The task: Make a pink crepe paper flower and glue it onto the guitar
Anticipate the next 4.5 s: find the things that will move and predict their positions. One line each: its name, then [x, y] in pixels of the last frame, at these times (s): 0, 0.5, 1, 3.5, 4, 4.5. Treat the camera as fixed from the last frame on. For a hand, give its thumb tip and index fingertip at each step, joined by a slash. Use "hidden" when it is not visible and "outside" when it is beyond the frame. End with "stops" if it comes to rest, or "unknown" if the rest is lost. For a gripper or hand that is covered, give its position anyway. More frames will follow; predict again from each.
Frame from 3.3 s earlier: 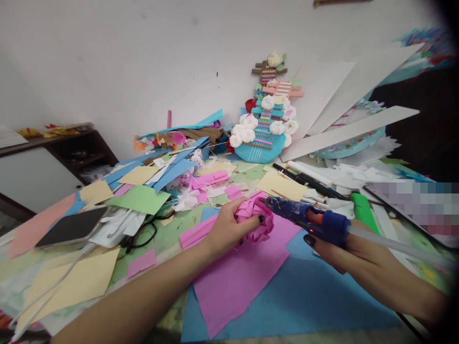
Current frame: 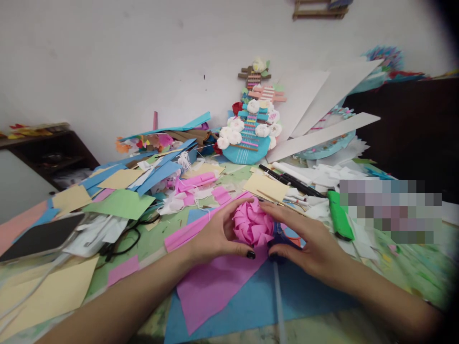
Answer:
pink crepe paper flower: [253, 224] [254, 225] [253, 219] [236, 216] [236, 210] [239, 210]
blue hot glue gun: [282, 243] [282, 243] [282, 243] outside outside outside
left hand: [256, 259]/[257, 200] [261, 252]/[261, 207] [251, 226]/[251, 202] [247, 229]/[239, 200] [246, 220]/[232, 197] [241, 217]/[233, 201]
right hand: [271, 247]/[261, 208] [270, 237]/[260, 213] [266, 236]/[259, 208] outside [359, 179]/[353, 172] [262, 141]/[262, 142]

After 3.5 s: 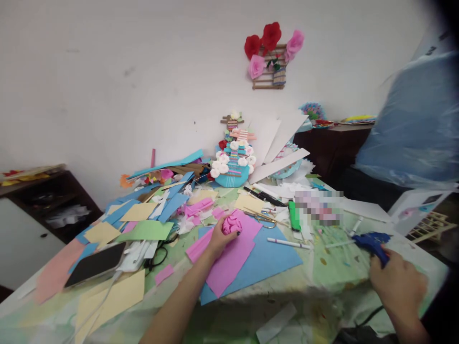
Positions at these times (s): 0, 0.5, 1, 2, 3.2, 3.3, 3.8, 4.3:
pink crepe paper flower: [232, 226] [231, 222] [233, 222] [250, 194] [245, 208] [244, 208] [244, 207] [245, 211]
blue hot glue gun: [372, 244] [364, 235] stops
blue paper guitar with white flowers: [233, 167] [233, 167] [233, 164] [226, 186] [225, 198] [225, 198] [227, 196] [228, 200]
left hand: [239, 232]/[232, 215] [237, 226]/[228, 214] [234, 226]/[228, 217] [250, 199]/[244, 186] [249, 215]/[248, 199] [249, 215]/[248, 199] [247, 215]/[239, 197] [248, 218]/[243, 202]
right hand: [370, 256]/[360, 247] [294, 194]/[293, 190] [243, 170]/[243, 170] [246, 205]/[247, 199] [245, 222]/[246, 217] [245, 224]/[247, 219] [244, 219]/[248, 218] [242, 222]/[246, 221]

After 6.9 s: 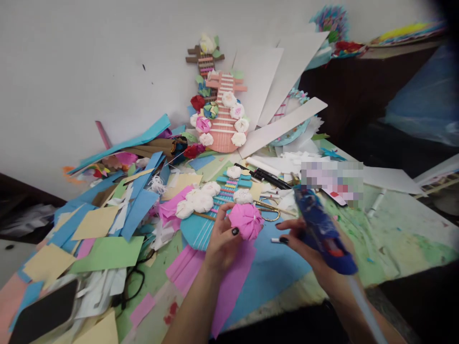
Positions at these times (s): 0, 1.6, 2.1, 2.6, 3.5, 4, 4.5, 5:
pink crepe paper flower: [246, 221] [232, 215] [234, 221] [236, 222] [232, 219] [236, 218] stops
blue hot glue gun: [324, 232] hidden [302, 255] [292, 250] [296, 251] [293, 257] [297, 245] [294, 256]
left hand: [239, 229]/[234, 206] [220, 215]/[220, 195] [223, 214]/[230, 202] [225, 216]/[234, 205] [215, 212]/[222, 199] [226, 219]/[226, 201] [229, 223]/[231, 205] [230, 222]/[229, 203]

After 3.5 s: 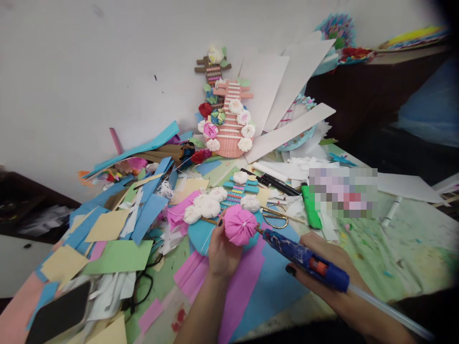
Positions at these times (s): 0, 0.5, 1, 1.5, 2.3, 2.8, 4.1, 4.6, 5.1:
pink crepe paper flower: [240, 226] [245, 225] [248, 229] [247, 227] [246, 232] [246, 233] [247, 239] [248, 242] [250, 245]
left hand: [223, 218]/[230, 205] [235, 226]/[234, 208] [238, 231]/[239, 212] [238, 229]/[237, 209] [233, 226]/[237, 212] [232, 229]/[239, 213] [234, 230]/[245, 218] [237, 230]/[248, 228] [240, 228]/[250, 228]
right hand: [291, 263]/[309, 271] [288, 270]/[305, 277] [290, 259]/[306, 267] [290, 269]/[305, 277] [296, 265]/[316, 277] [294, 265]/[312, 274] [289, 264]/[303, 268] [291, 263]/[307, 268] [290, 269]/[308, 273]

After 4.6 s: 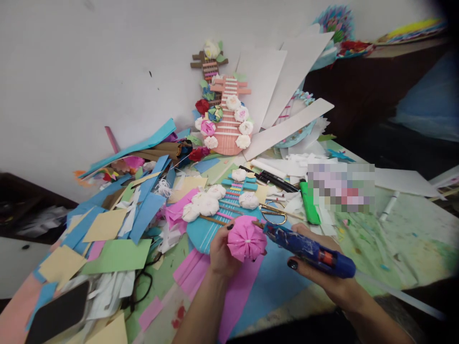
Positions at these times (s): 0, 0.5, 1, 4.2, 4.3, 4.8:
blue hot glue gun: [310, 250] [307, 260] [313, 260] [322, 256] stops
right hand: [289, 259]/[305, 263] [288, 264]/[307, 268] [291, 264]/[307, 268] [310, 276]/[311, 271] [311, 275]/[310, 270] [309, 274]/[306, 270]

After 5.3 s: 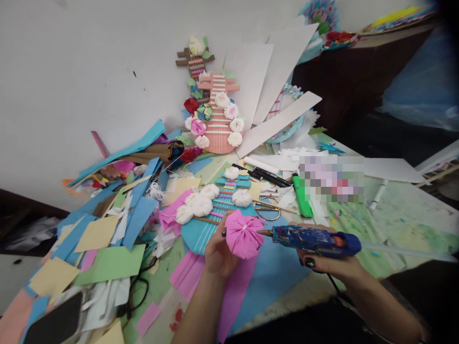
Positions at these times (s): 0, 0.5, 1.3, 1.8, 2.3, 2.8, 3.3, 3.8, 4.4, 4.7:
pink crepe paper flower: [244, 235] [243, 238] [245, 239] [248, 240] [249, 241] [244, 232] [244, 230] [246, 228] [247, 224] [251, 227]
blue hot glue gun: [316, 241] [307, 236] [312, 246] [316, 254] [313, 247] [317, 258] [306, 263] [302, 278] [396, 215] [389, 218]
left hand: [227, 233]/[233, 211] [225, 230]/[235, 210] [228, 241]/[232, 219] [232, 244]/[235, 220] [236, 245]/[236, 222] [228, 239]/[227, 211] [230, 239]/[230, 216] [233, 240]/[229, 216] [237, 238]/[230, 211] [247, 241]/[235, 213]
right hand: [305, 260]/[294, 235] [306, 261]/[287, 241] unknown

